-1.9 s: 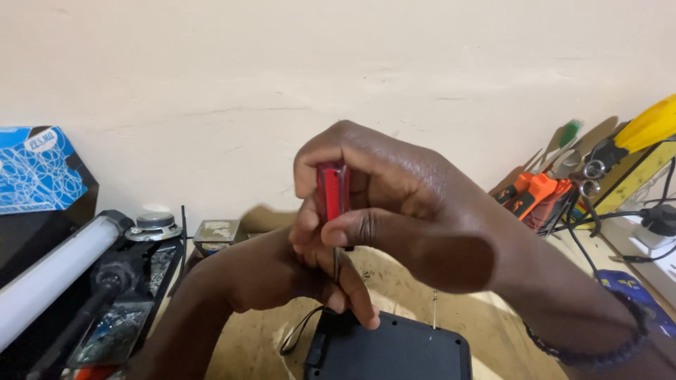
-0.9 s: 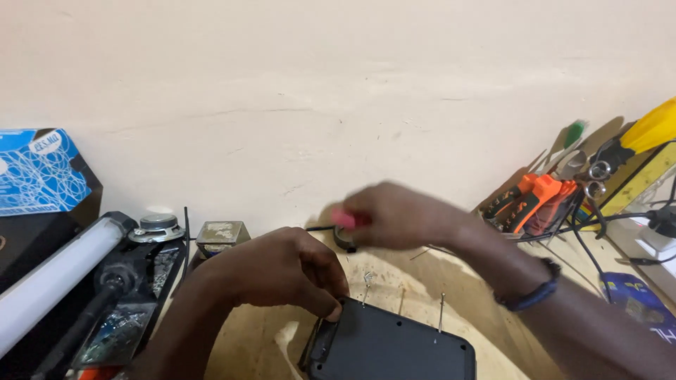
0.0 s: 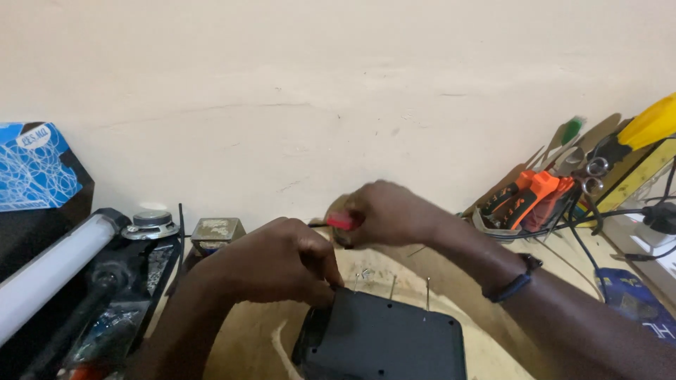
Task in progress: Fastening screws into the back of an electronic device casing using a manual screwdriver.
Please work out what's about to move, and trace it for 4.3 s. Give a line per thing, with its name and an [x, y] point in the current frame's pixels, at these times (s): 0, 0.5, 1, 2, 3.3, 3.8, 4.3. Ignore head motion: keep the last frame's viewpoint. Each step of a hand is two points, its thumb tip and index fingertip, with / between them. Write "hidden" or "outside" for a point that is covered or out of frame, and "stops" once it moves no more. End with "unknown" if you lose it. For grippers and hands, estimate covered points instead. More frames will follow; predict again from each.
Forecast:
red-handled screwdriver: [343, 221] [367, 177] [367, 179] [366, 287] [387, 194] [405, 188] [393, 223]
black electronic device casing: [382, 340] [414, 339] [431, 317] [417, 308] [411, 282] [422, 287] [422, 287]
left hand: [327, 299]/[338, 293] [388, 298]/[362, 292] outside/[414, 272] [354, 347]/[350, 268] [369, 348]/[350, 252] [391, 297]/[384, 294] [390, 289]/[394, 299]
right hand: [348, 241]/[350, 241] [369, 199]/[364, 210] [366, 199]/[386, 203] [383, 309]/[381, 301] [368, 230]/[332, 168] [353, 224]/[379, 194] [356, 173]/[400, 190]

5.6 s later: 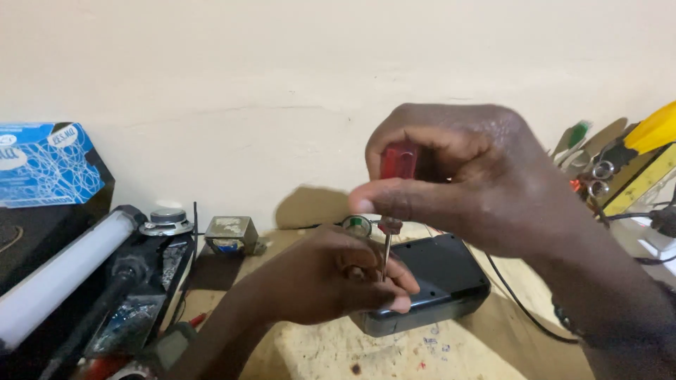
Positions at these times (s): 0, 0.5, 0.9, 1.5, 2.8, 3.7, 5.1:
red-handled screwdriver: [395, 174] [392, 174] [398, 211] [399, 177] [404, 197] [391, 195] [471, 144]
left hand: [405, 301]/[402, 300] [400, 293]/[406, 292] [393, 285]/[415, 290] [389, 282]/[409, 292] [396, 294]/[406, 297] [399, 306]/[405, 302] [387, 308]/[388, 317]
right hand: [353, 211]/[370, 198] [357, 207]/[365, 178] [381, 189]/[388, 192] [354, 186]/[388, 184] [418, 202]/[338, 158] [380, 220]/[368, 196] [446, 160]/[437, 167]

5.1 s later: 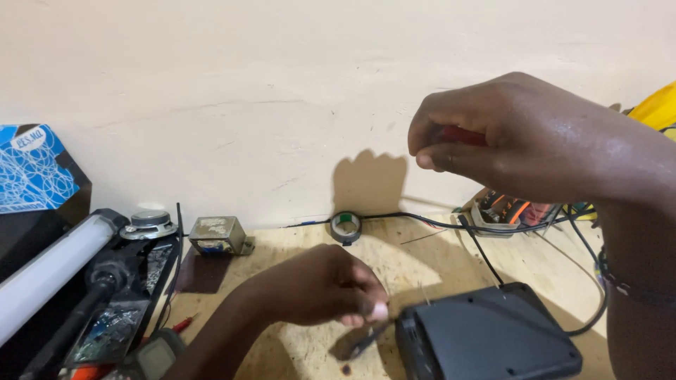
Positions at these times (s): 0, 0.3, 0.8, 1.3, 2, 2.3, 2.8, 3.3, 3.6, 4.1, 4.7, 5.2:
red-handled screwdriver: [462, 136] [461, 139] [485, 228] [501, 209] [495, 195] [508, 190] [531, 180] [522, 177] hidden hidden hidden [450, 126]
black electronic device casing: [486, 338] [486, 338] [486, 338] [484, 347] [400, 302] [441, 289] [439, 292] [434, 295] [407, 295] [405, 297] [411, 302] [410, 305]
left hand: [381, 308]/[382, 317] [349, 257]/[353, 260] [362, 269]/[364, 271] [362, 267]/[351, 271] [339, 257]/[343, 262] [328, 256]/[340, 256] [341, 256]/[348, 258] [321, 250]/[332, 255] [311, 217]/[316, 229] [434, 254]/[444, 253] [460, 271]/[467, 273] [454, 270]/[467, 274]
right hand: [435, 155]/[427, 161] [434, 159]/[425, 168] [435, 372]/[396, 324] [449, 370]/[369, 290] [427, 293]/[370, 269] [446, 276]/[380, 236] [463, 308]/[410, 257] [471, 313]/[419, 263] [402, 325]/[367, 259] [396, 171]/[399, 161] [406, 169]/[403, 160] [395, 160]/[400, 159]

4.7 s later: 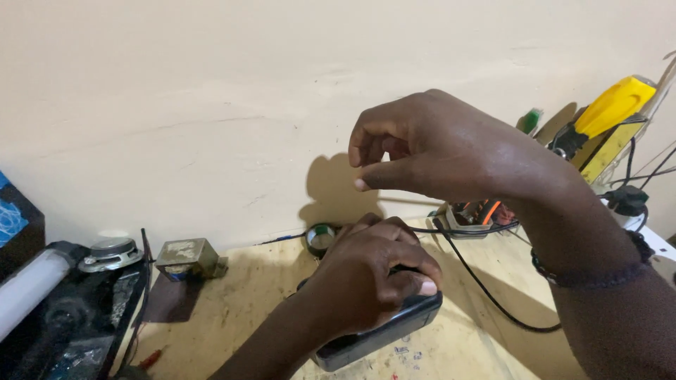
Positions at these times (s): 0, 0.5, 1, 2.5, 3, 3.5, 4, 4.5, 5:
red-handled screwdriver: hidden [403, 137] [450, 169] hidden hidden [442, 191] [424, 211] [427, 202] [423, 202]
black electronic device casing: [380, 317] [379, 319] [379, 314] [339, 331] [339, 331] [339, 331] [339, 331] [339, 331] [340, 337]
left hand: [429, 280]/[437, 281] [423, 278]/[437, 281] [425, 338]/[431, 279] [421, 290]/[415, 296] [413, 283]/[410, 285] [414, 284]/[420, 287] [420, 287]/[428, 279] [425, 293]/[429, 286] [416, 275]/[415, 283]
right hand: [366, 182]/[363, 172] [351, 174]/[357, 173] [368, 96]/[369, 120] unknown

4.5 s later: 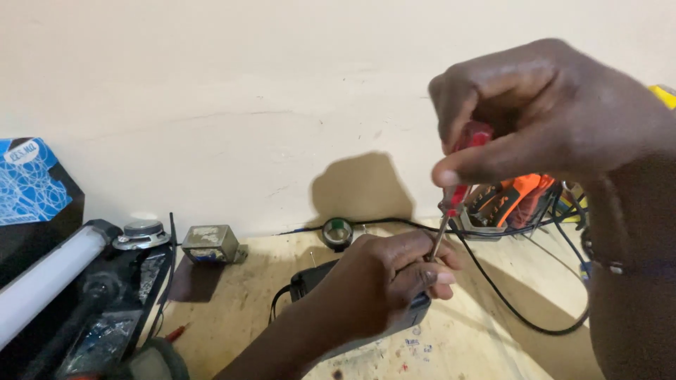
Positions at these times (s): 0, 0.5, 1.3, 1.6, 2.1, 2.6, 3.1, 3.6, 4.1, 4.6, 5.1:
red-handled screwdriver: [455, 194] [448, 197] [409, 169] [410, 165] [395, 162] [393, 159] [394, 156] [398, 153] [390, 157] [389, 125] [411, 104]
black electronic device casing: [361, 311] [364, 319] [341, 302] [331, 293] [322, 293] [342, 291] [337, 292] stops
left hand: [445, 285]/[449, 279] [436, 268]/[435, 275] [405, 235]/[426, 237] [407, 229]/[415, 221] [394, 218]/[403, 210] [390, 214]/[404, 212] [393, 211]/[403, 211] [388, 214]/[402, 214] [389, 214]/[404, 219] [384, 216]/[402, 213] [391, 232]/[367, 202]
right hand: [446, 191]/[461, 176] [415, 196]/[434, 187] [414, 160]/[371, 149] [375, 141]/[409, 149] [365, 141]/[371, 133] [360, 123]/[380, 125] [365, 127]/[398, 127] [372, 128]/[389, 129] [367, 131]/[384, 126] [372, 154]/[368, 133] [380, 131]/[382, 97]

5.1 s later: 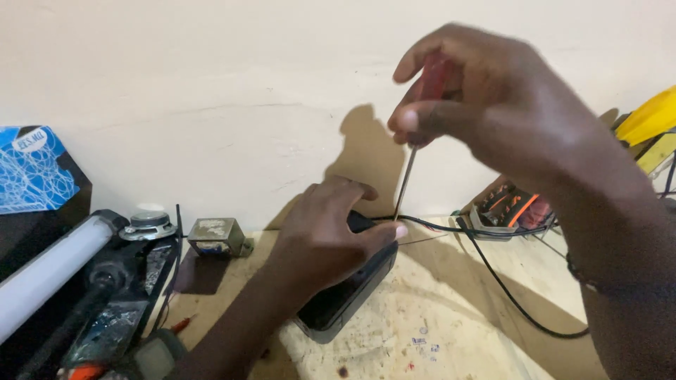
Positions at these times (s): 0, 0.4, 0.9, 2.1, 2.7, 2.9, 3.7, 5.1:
red-handled screwdriver: [427, 95] [457, 65] [424, 84] [365, 135] [466, 114] [449, 130] [428, 155] [418, 186]
black electronic device casing: [340, 285] [368, 265] [420, 301] stops
small metal screw: hidden hidden hidden [335, 244] [393, 256] [396, 269] [395, 270] hidden
left hand: [399, 228]/[374, 197] [381, 288]/[361, 217] [317, 196]/[299, 222] [297, 230]/[301, 241] [359, 237]/[362, 244] [372, 247]/[368, 259] [389, 253]/[399, 257] [411, 258]/[427, 263]
right hand: [393, 122]/[396, 87] [434, 85]/[438, 43] [392, 102]/[402, 75] [343, 150]/[350, 133] [447, 86]/[454, 65] [428, 113]/[435, 87] [399, 145]/[413, 125] [374, 165]/[405, 168]

